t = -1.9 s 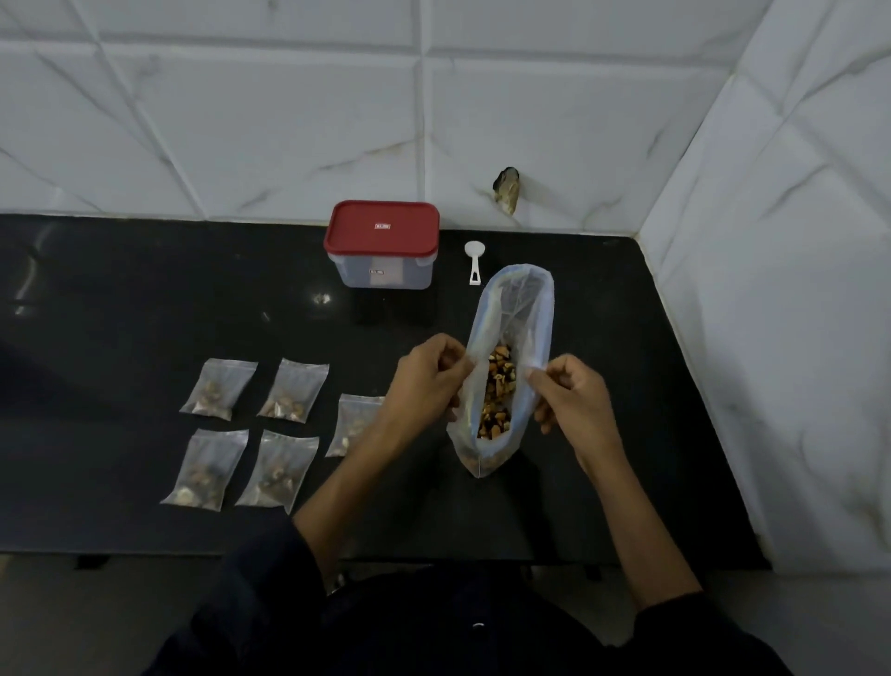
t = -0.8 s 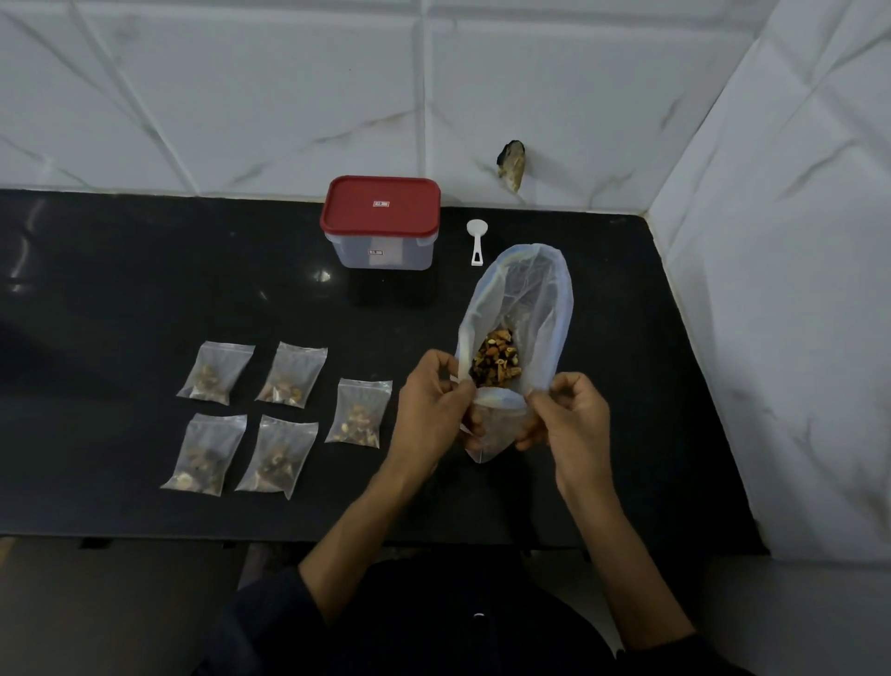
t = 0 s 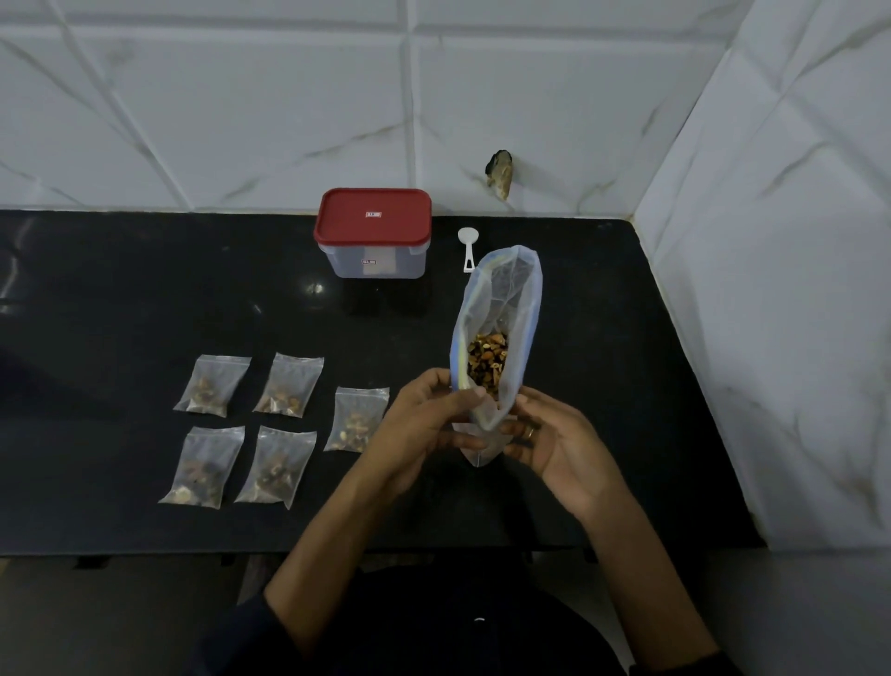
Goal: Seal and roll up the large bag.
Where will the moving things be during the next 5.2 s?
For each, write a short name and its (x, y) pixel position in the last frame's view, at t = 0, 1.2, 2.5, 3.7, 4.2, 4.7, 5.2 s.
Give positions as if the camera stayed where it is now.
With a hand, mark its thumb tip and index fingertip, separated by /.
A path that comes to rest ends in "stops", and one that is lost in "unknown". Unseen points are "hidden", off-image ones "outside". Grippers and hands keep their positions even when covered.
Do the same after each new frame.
left hand: (482, 395)/(478, 385) (455, 327)/(449, 339) (493, 254)/(502, 262) (497, 238)/(500, 235) (475, 271)/(472, 275) (469, 411)/(469, 394) (465, 366)/(457, 364)
right hand: (517, 398)/(492, 391) (537, 337)/(525, 355) (520, 268)/(504, 266) (528, 256)/(520, 253) (537, 276)/(533, 283) (497, 403)/(486, 394) (511, 380)/(510, 374)

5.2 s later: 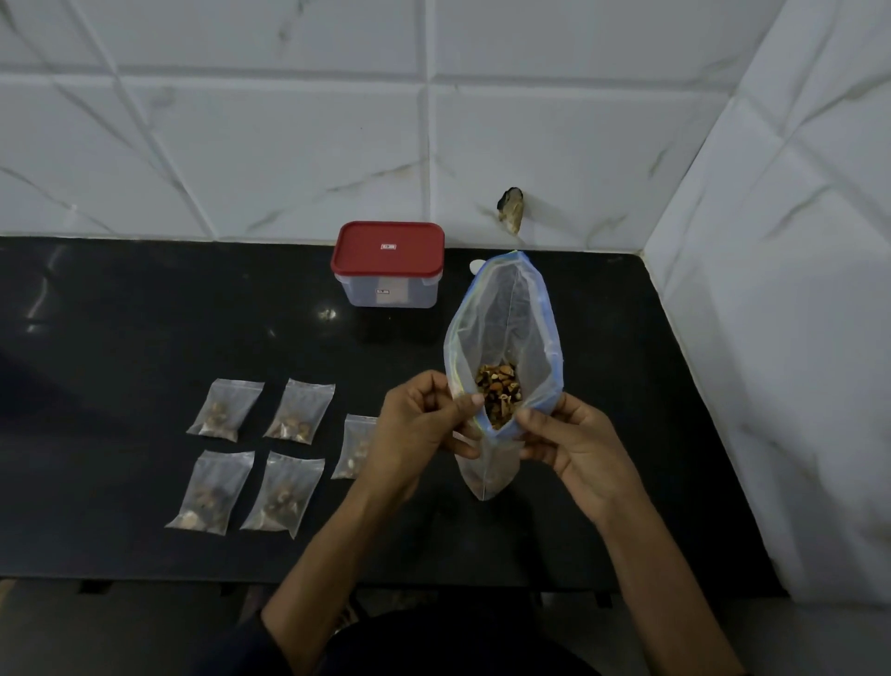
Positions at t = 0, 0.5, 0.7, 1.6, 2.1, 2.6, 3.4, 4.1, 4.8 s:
left hand: (474, 398)/(467, 396) (466, 389)/(452, 364) (478, 396)/(467, 371) (481, 390)/(475, 376) (488, 379)/(470, 340) (488, 292)/(495, 317) (504, 256)/(498, 254) (515, 218)/(519, 213) (498, 272)/(497, 261)
right hand: (519, 413)/(518, 406) (522, 395)/(522, 381) (515, 401)/(503, 385) (518, 401)/(522, 387) (534, 371)/(550, 363) (550, 307)/(536, 324) (559, 276)/(562, 269) (528, 238)/(541, 224) (547, 216)/(539, 217)

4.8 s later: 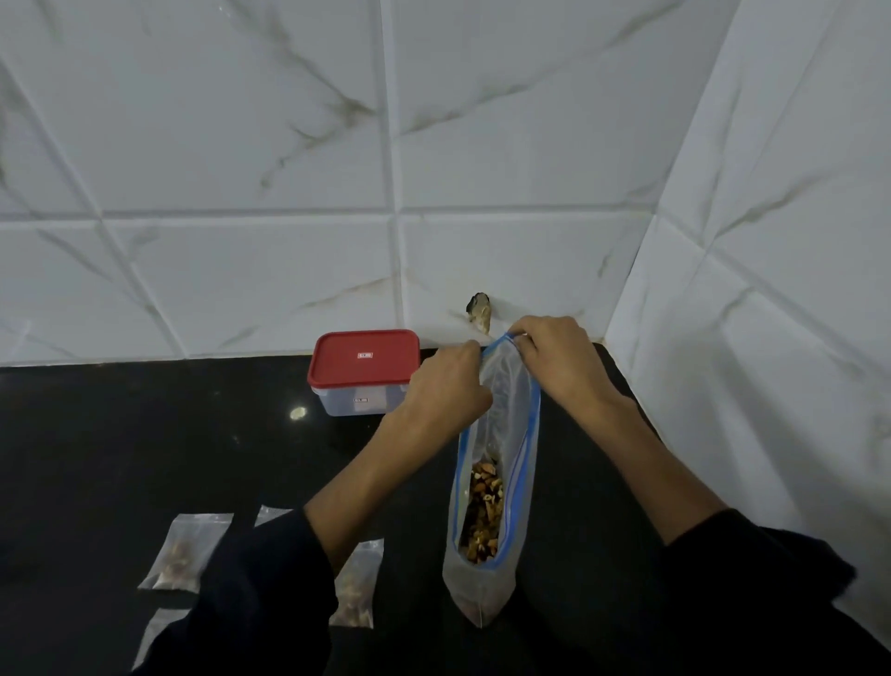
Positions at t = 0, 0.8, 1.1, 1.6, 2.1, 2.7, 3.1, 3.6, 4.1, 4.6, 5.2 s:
large clear zip bag of nuts with blue seal: (491, 485) (489, 480) (501, 494) (522, 455) (527, 451) (527, 442) (536, 443) (526, 441) (524, 441) (532, 445) (530, 445)
left hand: (478, 385)/(476, 374) (511, 574)/(501, 545) (524, 470)/(517, 466) (586, 407)/(575, 404) (603, 419)/(592, 415) (611, 401)/(590, 395) (581, 401)/(582, 382) (527, 391)/(525, 377) (523, 389)/(511, 373) (481, 367)/(480, 354) (434, 461)/(436, 470)
right hand: (517, 329)/(510, 328) (539, 511)/(526, 496) (528, 546)/(526, 513) (527, 547)/(551, 528) (562, 529)/(566, 512) (562, 511)/(566, 489) (586, 473)/(610, 424) (595, 399)/(606, 395) (549, 391)/(556, 381) (495, 397)/(502, 371) (476, 373)/(486, 382)

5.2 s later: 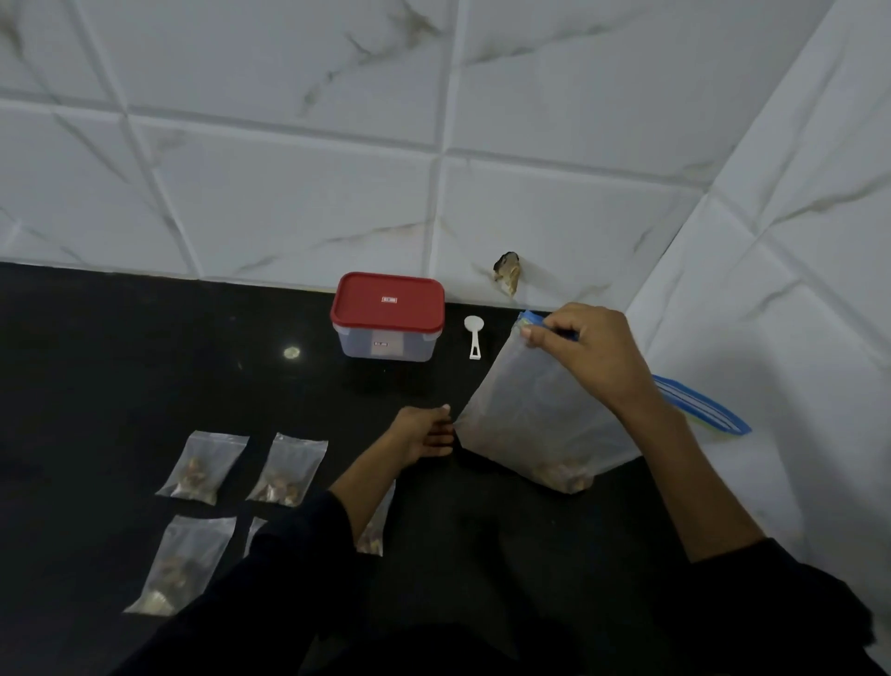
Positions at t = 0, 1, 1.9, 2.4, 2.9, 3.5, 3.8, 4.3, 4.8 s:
large clear zip bag of nuts with blue seal: (557, 407) (546, 405) (538, 406) (547, 413) (552, 407) (550, 406) (548, 406) (554, 368) (553, 414)
left hand: (452, 411)/(451, 420) (444, 405)/(438, 399) (514, 342)/(533, 295) (534, 337)/(541, 332) (586, 347)/(586, 340) (585, 343)/(585, 336) (494, 333)/(505, 326) (478, 272)/(483, 273) (471, 437)/(482, 438)
right hand: (523, 328)/(528, 339) (535, 327)/(532, 305) (573, 368)/(567, 353) (596, 379)/(606, 379) (609, 370)/(611, 347) (600, 353)/(593, 346) (607, 360)/(602, 351) (633, 312)/(630, 303) (628, 457)/(620, 447)

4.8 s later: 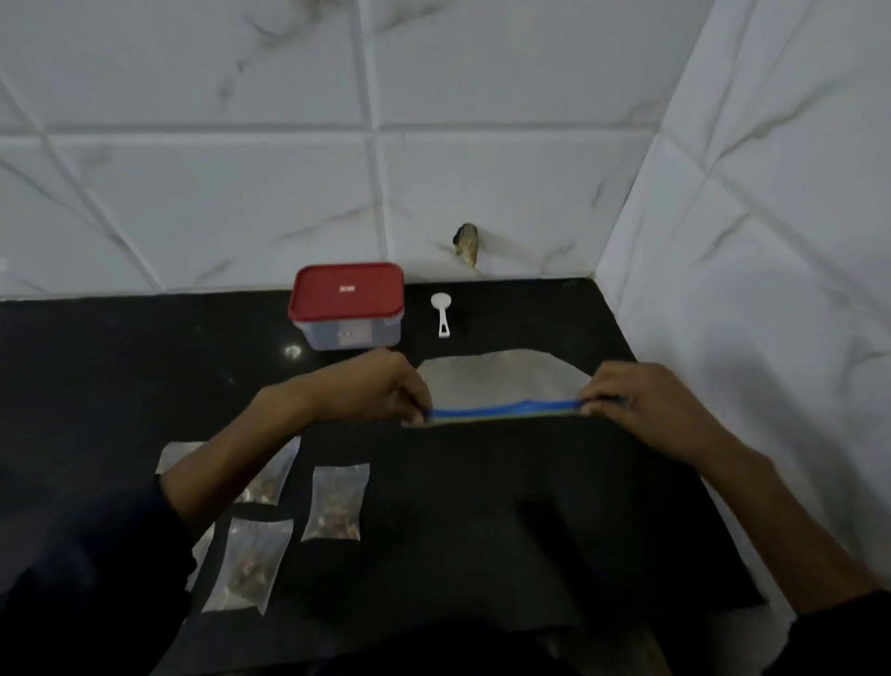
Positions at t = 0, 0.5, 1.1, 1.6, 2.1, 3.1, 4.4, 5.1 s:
large clear zip bag of nuts with blue seal: (501, 385) (496, 459) (497, 460) (496, 449) stops
left hand: (418, 418)/(431, 417) (535, 450)/(544, 406) (535, 454)/(537, 411) (488, 540)/(494, 526) (453, 547)/(473, 532) (457, 549)/(462, 537) (449, 536)/(460, 526) (463, 528)/(457, 527)
right hand: (583, 417)/(574, 408) (566, 519)/(562, 513) (565, 524)/(558, 518) (562, 527)/(559, 524) (580, 533)/(569, 529) (588, 545)/(578, 524) (572, 521)/(564, 516) (566, 505)/(561, 511)

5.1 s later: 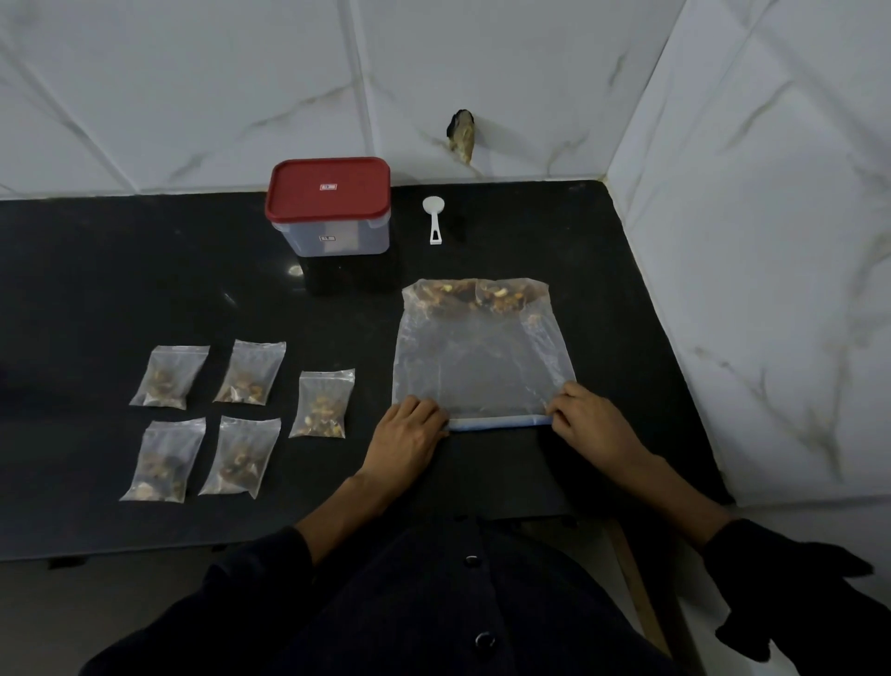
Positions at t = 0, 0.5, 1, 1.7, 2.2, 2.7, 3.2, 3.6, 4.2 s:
large clear zip bag of nuts with blue seal: (480, 354) (480, 352) (479, 348) (477, 344) (480, 336) (478, 334) (481, 340) (483, 337) (485, 351)
left hand: (444, 428)/(440, 427) (430, 411)/(437, 414) (439, 415)/(454, 410) (448, 393)/(454, 399) (472, 389)/(482, 362) (463, 371)/(475, 363) (474, 382)/(479, 367) (462, 373)/(477, 363) (478, 374)/(478, 368)
right hand: (548, 410)/(543, 415) (550, 415)/(545, 411) (548, 403)/(537, 398) (539, 405)/(537, 403) (555, 367)/(553, 378) (529, 365)/(525, 359) (524, 359)/(523, 369) (506, 364)/(506, 358) (505, 357)/(499, 362)

